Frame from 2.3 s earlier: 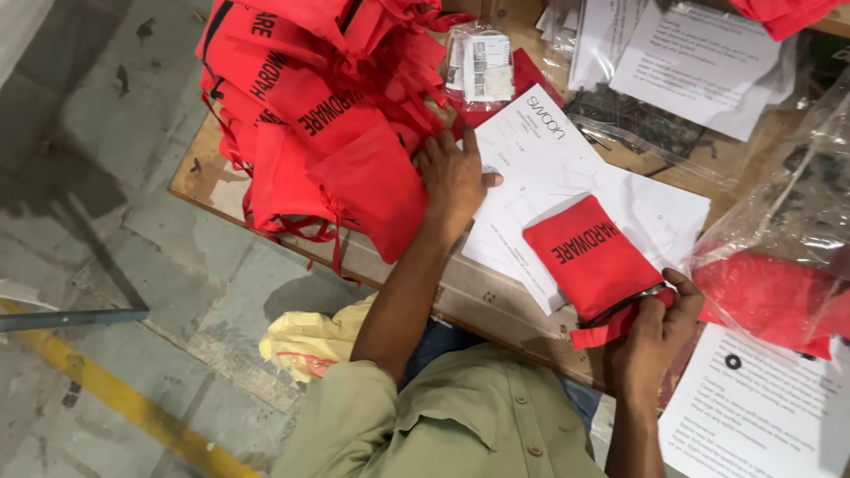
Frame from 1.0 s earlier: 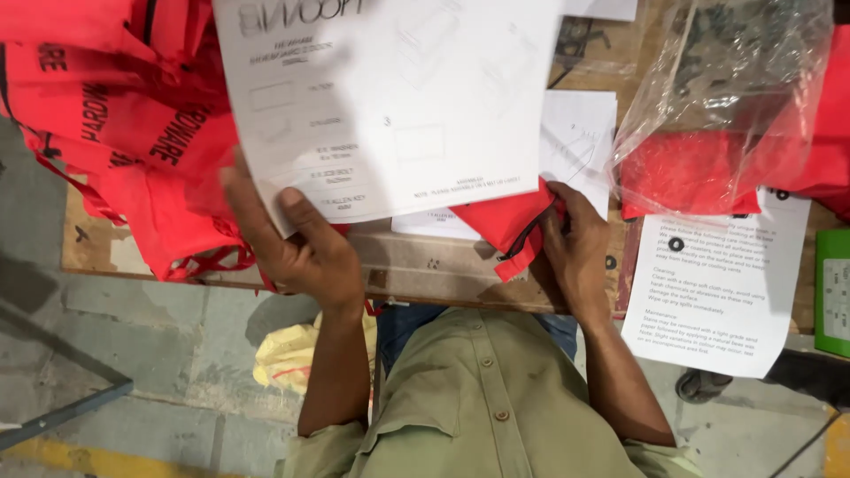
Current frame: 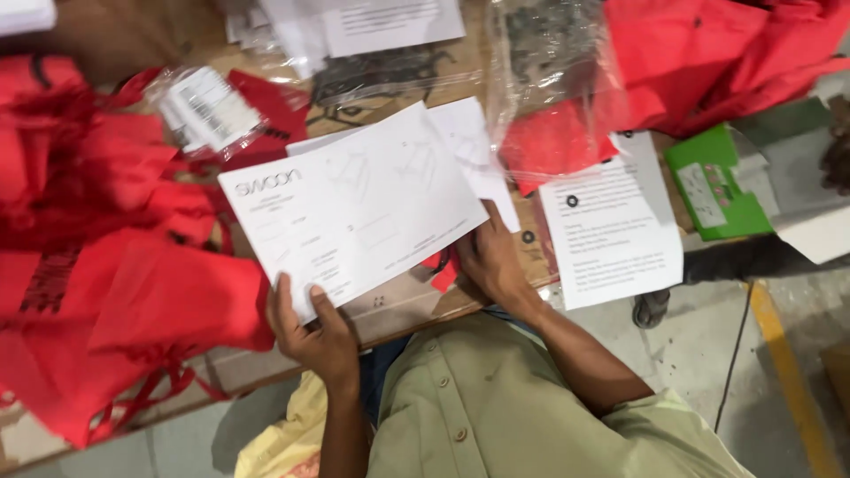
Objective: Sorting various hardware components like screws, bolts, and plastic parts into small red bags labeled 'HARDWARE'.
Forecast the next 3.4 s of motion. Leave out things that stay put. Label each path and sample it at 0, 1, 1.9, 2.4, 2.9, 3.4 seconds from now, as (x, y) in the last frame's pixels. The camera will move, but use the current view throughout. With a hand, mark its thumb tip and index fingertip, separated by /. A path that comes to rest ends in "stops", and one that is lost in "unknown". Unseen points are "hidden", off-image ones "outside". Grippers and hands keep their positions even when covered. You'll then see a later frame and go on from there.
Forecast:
red zippered HARDWARE pouch: (442, 268) (372, 238) stops
Swoon assembly diagram sheet: (353, 206) (371, 209) (401, 276) (512, 280) (442, 224) (435, 157)
printed care instruction text sheet: (611, 223) (663, 203) (742, 229) (423, 163) (339, 168) hidden
left hand: (314, 290)/(283, 276) (319, 292)/(290, 277) (289, 319)/(260, 304) (364, 318)/(362, 285) (332, 307)/(321, 324) (299, 295)/(145, 298)
right hand: (465, 234)/(466, 208) (706, 215)/(705, 209) (665, 269)/(687, 235) (620, 282)/(599, 226) (678, 294)/(575, 214) (507, 182)/(520, 156)

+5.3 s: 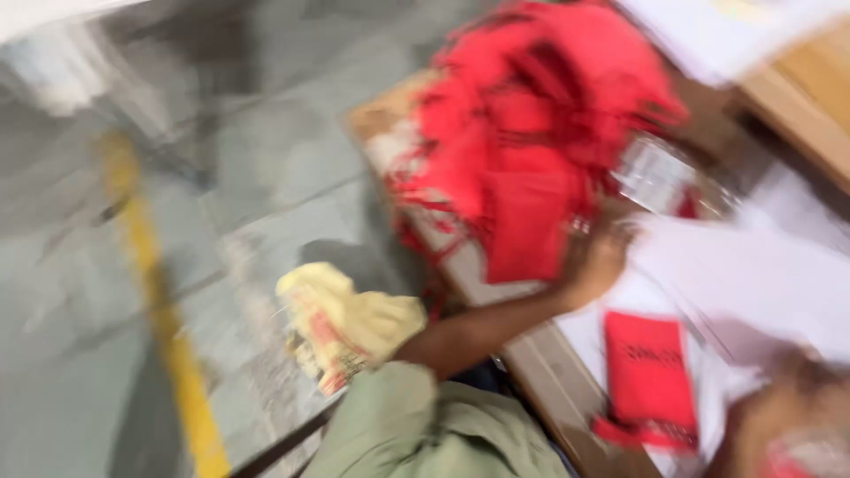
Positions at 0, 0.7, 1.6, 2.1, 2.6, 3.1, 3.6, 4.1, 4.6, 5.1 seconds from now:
Swoon assembly diagram sheet: (744, 279) (733, 281) (826, 315) (845, 348) outside outside (814, 405) (755, 408) (696, 376) (722, 397)
left hand: (634, 235)/(627, 222) (632, 219)/(630, 203) (749, 352)/(753, 340) (770, 369)/(796, 345) (774, 384)/(809, 353) (775, 386)/(809, 360) (737, 344)/(779, 344) (706, 361)/(769, 368) (760, 404)/(792, 413) (702, 323)/(733, 337)
right hand: (780, 280)/(844, 263) (815, 333)/outside (779, 359)/(810, 353) (767, 380)/(800, 378) (762, 387)/(801, 375) (761, 395)/(795, 381) outside (769, 444)/(804, 423) (754, 439)/(763, 423) (728, 446)/(758, 433)

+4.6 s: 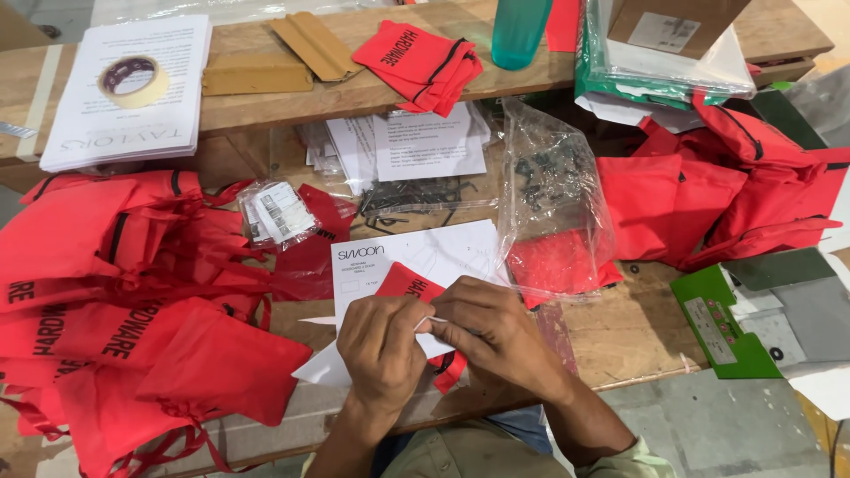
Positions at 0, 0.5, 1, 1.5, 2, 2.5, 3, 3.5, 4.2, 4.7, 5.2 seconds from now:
Swoon assembly diagram sheet: (372, 345) (394, 338) (383, 353) (359, 366) (364, 350) (383, 317) (398, 317) (369, 321) (400, 343) (400, 341) (418, 351)
left hand: (418, 307)/(423, 301) (330, 317)/(343, 311) (316, 312)/(320, 306) (381, 352)/(380, 358) (299, 340)/(295, 345) (322, 355)/(333, 331) (338, 338)/(349, 328) (317, 320)/(330, 296) (379, 341)/(396, 332) (386, 342)/(382, 315) (404, 352)/(398, 339)
right hand: (436, 333)/(429, 317) (435, 353)/(437, 322) (431, 341)/(427, 331) (417, 367)/(413, 348) (441, 362)/(441, 350) (463, 331)/(461, 293) (449, 310)/(452, 300) (429, 376)/(393, 367) (414, 326)/(390, 291) (412, 324)/(388, 292) (404, 331)/(396, 315)

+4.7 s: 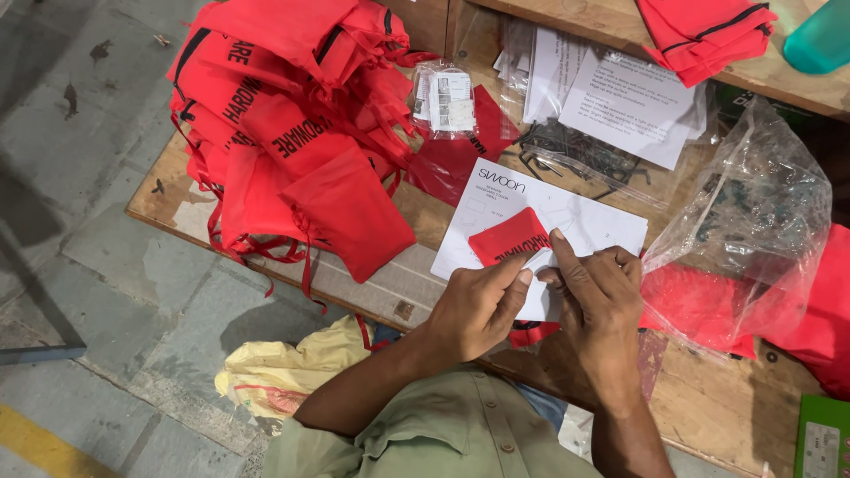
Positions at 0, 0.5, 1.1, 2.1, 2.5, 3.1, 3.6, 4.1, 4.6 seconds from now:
Swoon assembly diagram sheet: (538, 285) (549, 305) (553, 307) (560, 310) (555, 317) (574, 307) (557, 280) (542, 311) (534, 322)
left hand: (530, 279)/(537, 253) (534, 298)/(535, 283) (537, 301)/(540, 276) (537, 324)/(503, 322) (528, 308)/(511, 277) (533, 314)/(499, 318) (524, 297)/(523, 281) (533, 307)/(524, 293) (470, 314)/(480, 309)
right hand: (550, 278)/(554, 235) (547, 279)/(550, 261) (562, 271)/(563, 264) (586, 268)/(585, 265) (589, 261)/(585, 262) (623, 256)/(611, 255) (627, 233)/(612, 230) (559, 266)/(551, 260) (587, 304)/(592, 291)

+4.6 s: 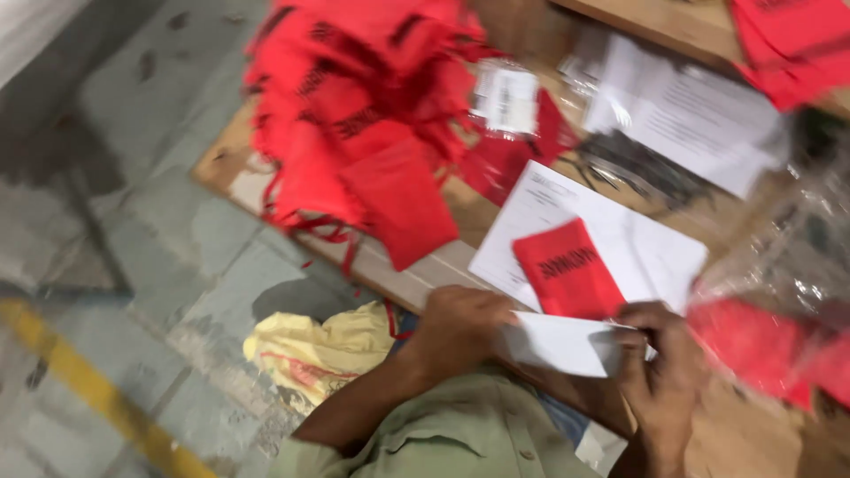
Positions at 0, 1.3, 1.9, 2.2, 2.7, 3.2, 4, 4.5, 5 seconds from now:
red zippered HARDWARE pouch: (568, 276) (595, 277) (604, 272) (602, 277) (610, 284) (630, 282) (607, 290) (604, 279) (599, 290)
Swoon assembly diagram sheet: (564, 344) (641, 359) (644, 342) (646, 349) (646, 354) (648, 348) (651, 340) (634, 323) (608, 335)
left hand: (499, 325)/(509, 321) (605, 321)/(605, 306) (595, 325)/(615, 305) (589, 340)/(615, 316) (634, 322)/(651, 295) (629, 334)/(649, 315) (630, 348)/(637, 330) (611, 331)/(637, 309) (610, 306)/(631, 291)
right hand: (626, 335)/(634, 321) (652, 377)/(638, 382) (651, 360)/(638, 364) (662, 370)/(650, 364) (647, 368)/(623, 365) (640, 357)/(618, 359) (623, 349)/(615, 337) (609, 331)/(613, 328) (597, 353)/(597, 341)

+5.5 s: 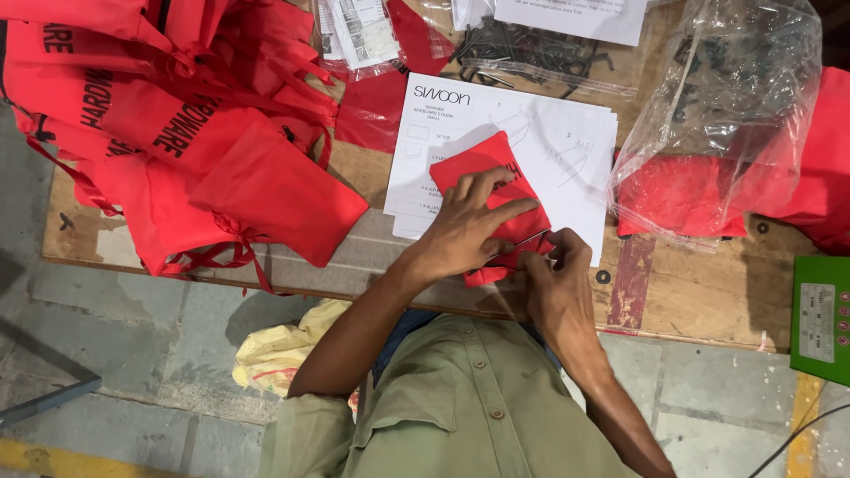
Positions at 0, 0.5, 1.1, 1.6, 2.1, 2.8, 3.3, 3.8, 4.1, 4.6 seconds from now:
red zippered HARDWARE pouch: (490, 206) (486, 208) (490, 209) (491, 207) (491, 204) (495, 204) (499, 211) (505, 212) (553, 206) (381, 219)
left hand: (499, 246)/(533, 203) (484, 268)/(518, 209) (477, 299)/(470, 272) (465, 284)/(451, 234) (471, 280)/(451, 256) (470, 278)/(460, 251) (462, 279)/(446, 270) (468, 274)/(462, 259) (517, 319)/(473, 253) (392, 263)/(393, 248)
right hand: (531, 276)/(528, 254) (528, 275)/(517, 244) (531, 262)/(542, 244) (480, 278)/(471, 249) (489, 283)/(469, 259) (479, 275)/(484, 261) (568, 240)/(575, 240) (525, 281)/(526, 230) (583, 239)/(572, 238) (548, 266)/(542, 247)

